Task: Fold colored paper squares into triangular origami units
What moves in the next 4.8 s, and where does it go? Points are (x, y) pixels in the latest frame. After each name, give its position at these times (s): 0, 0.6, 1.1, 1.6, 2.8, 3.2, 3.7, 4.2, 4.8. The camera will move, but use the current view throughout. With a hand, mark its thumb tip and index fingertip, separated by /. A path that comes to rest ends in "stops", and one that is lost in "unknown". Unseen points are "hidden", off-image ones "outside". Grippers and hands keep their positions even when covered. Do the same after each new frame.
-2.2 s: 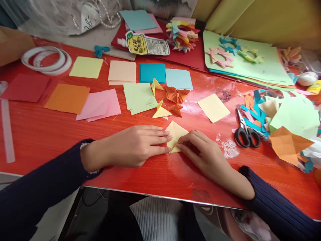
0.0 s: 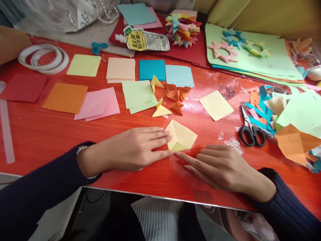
pale yellow origami paper: (180, 137) (180, 137) (180, 137) (177, 149) (180, 147) (181, 147) (179, 142) stops
left hand: (157, 151)/(174, 152) (157, 152)/(173, 152) (156, 151)/(172, 152) (153, 147)/(166, 151) (155, 147)/(173, 151) (157, 146)/(172, 151) (161, 150)/(174, 152) (160, 152)/(174, 154) (165, 157)/(171, 158)
right hand: (189, 165)/(176, 152) (188, 162)/(179, 152) (198, 157)/(187, 150) (197, 156)/(184, 150) (195, 157)/(182, 146) (198, 157)/(184, 150) (187, 151)/(180, 153) (181, 148)/(182, 150) (180, 148)/(187, 142)

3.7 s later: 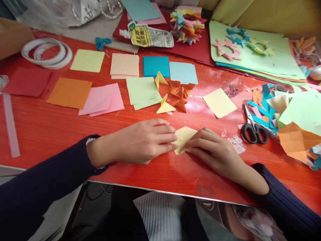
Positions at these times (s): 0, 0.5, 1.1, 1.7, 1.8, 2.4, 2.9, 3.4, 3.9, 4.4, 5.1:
pale yellow origami paper: (184, 138) (182, 137) (183, 138) (183, 139) (182, 139) (182, 138) (182, 138) (183, 139) (180, 140) (177, 146) (178, 138)
left hand: (165, 146)/(178, 148) (165, 147)/(179, 150) (170, 152)/(176, 154) (166, 149)/(176, 153) (165, 149)/(176, 152) (169, 150)/(183, 148) (173, 148)/(181, 147) (170, 152)/(177, 152) (157, 139)/(166, 144) (170, 148)/(175, 140) (166, 145)/(170, 142)
right hand: (191, 147)/(185, 149) (185, 144)/(187, 146) (183, 144)/(192, 139) (192, 143)/(188, 140) (191, 143)/(188, 141) (189, 142)/(188, 140) (187, 141)/(188, 139) (191, 140)/(199, 140) (196, 155)/(185, 140) (192, 154)/(179, 145) (192, 155)/(180, 146)

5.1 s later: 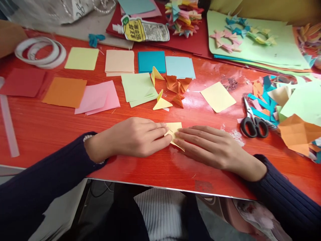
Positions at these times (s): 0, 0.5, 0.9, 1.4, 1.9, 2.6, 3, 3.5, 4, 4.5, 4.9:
pale yellow origami paper: (174, 134) (172, 136) (172, 135) (171, 134) (172, 134) (173, 134) (175, 134) (172, 135) (174, 129) (175, 126) (174, 125)
left hand: (163, 141)/(166, 138) (162, 150)/(164, 146) (162, 150)/(163, 148) (163, 150)/(165, 147) (162, 154)/(170, 148) (161, 154)/(169, 147) (161, 151)/(168, 146) (162, 143)/(166, 141) (165, 136)/(165, 135) (168, 128)/(169, 132) (172, 125)/(167, 129)
right hand: (189, 151)/(177, 142) (181, 147)/(177, 144) (178, 145)/(177, 146) (176, 141)/(177, 142) (176, 140)/(177, 141) (185, 154)/(175, 147) (193, 150)/(193, 153) (181, 150)/(179, 138) (184, 140)/(178, 129) (182, 133)/(178, 131) (180, 126)/(182, 130)

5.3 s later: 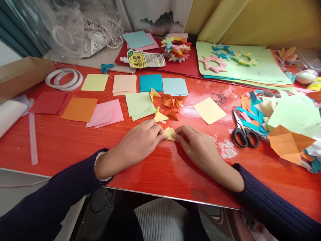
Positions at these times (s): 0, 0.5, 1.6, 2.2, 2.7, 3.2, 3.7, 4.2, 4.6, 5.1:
pale yellow origami paper: (170, 135) (168, 134) (163, 134) (161, 134) (161, 134) (173, 132) (174, 133) (173, 135) (176, 131) (178, 129)
left hand: (166, 135)/(160, 137) (163, 134)/(159, 136) (158, 132)/(159, 134) (161, 135)/(155, 133) (161, 135)/(152, 137) (169, 134)/(164, 135) (173, 136)/(169, 142) (174, 136)/(167, 144) (173, 134)/(172, 137) (173, 135)/(168, 130)
right hand: (175, 135)/(178, 136) (172, 132)/(174, 134) (172, 152)/(163, 140) (172, 154)/(163, 140) (172, 153)/(164, 139) (179, 135)/(170, 133) (176, 138)/(170, 139) (174, 141)/(170, 140) (178, 135)/(177, 137) (185, 130)/(185, 132)

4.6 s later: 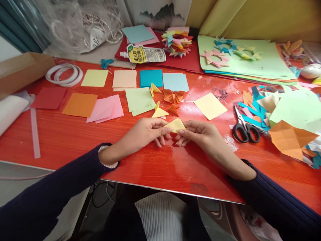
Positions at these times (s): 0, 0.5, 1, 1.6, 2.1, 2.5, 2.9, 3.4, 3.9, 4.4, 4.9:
left hand: (173, 128)/(172, 132) (173, 129)/(168, 125) (170, 126)/(167, 127) (169, 125)/(164, 118) (177, 130)/(176, 129) (176, 130)/(175, 134) (179, 132)/(176, 135) (178, 133)/(174, 127) (176, 128)/(172, 126) (173, 128)/(174, 129) (176, 137)/(178, 130)
right hand: (178, 130)/(176, 132) (185, 124)/(185, 126) (184, 125)/(179, 127) (183, 124)/(180, 128) (181, 127)/(178, 129) (180, 128)/(178, 118) (178, 127)/(177, 133) (180, 124)/(180, 132) (180, 126)/(178, 132) (181, 123)/(178, 130) (179, 128)/(173, 137)

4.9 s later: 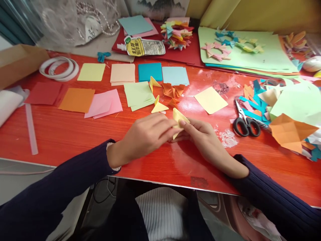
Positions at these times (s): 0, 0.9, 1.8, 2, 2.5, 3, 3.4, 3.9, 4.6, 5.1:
pale yellow origami paper: (179, 122) (177, 124) (174, 123) (174, 122) (171, 124) (172, 128) (174, 126) (172, 128) (173, 127) (174, 121)
left hand: (177, 131)/(178, 124) (174, 119)/(174, 119) (174, 122)/(177, 118) (173, 120)/(176, 117) (176, 120)/(176, 123) (176, 121)/(174, 128) (177, 126)/(174, 121) (175, 127)/(175, 117) (176, 129)/(177, 119) (179, 122)/(172, 124)
right hand: (180, 121)/(173, 131) (176, 124)/(176, 131) (183, 124)/(179, 122) (184, 124)/(178, 120) (180, 126)/(175, 124) (177, 127)/(176, 126) (177, 124)/(177, 118) (176, 123)/(177, 130) (178, 121)/(177, 124) (177, 125)/(176, 130)

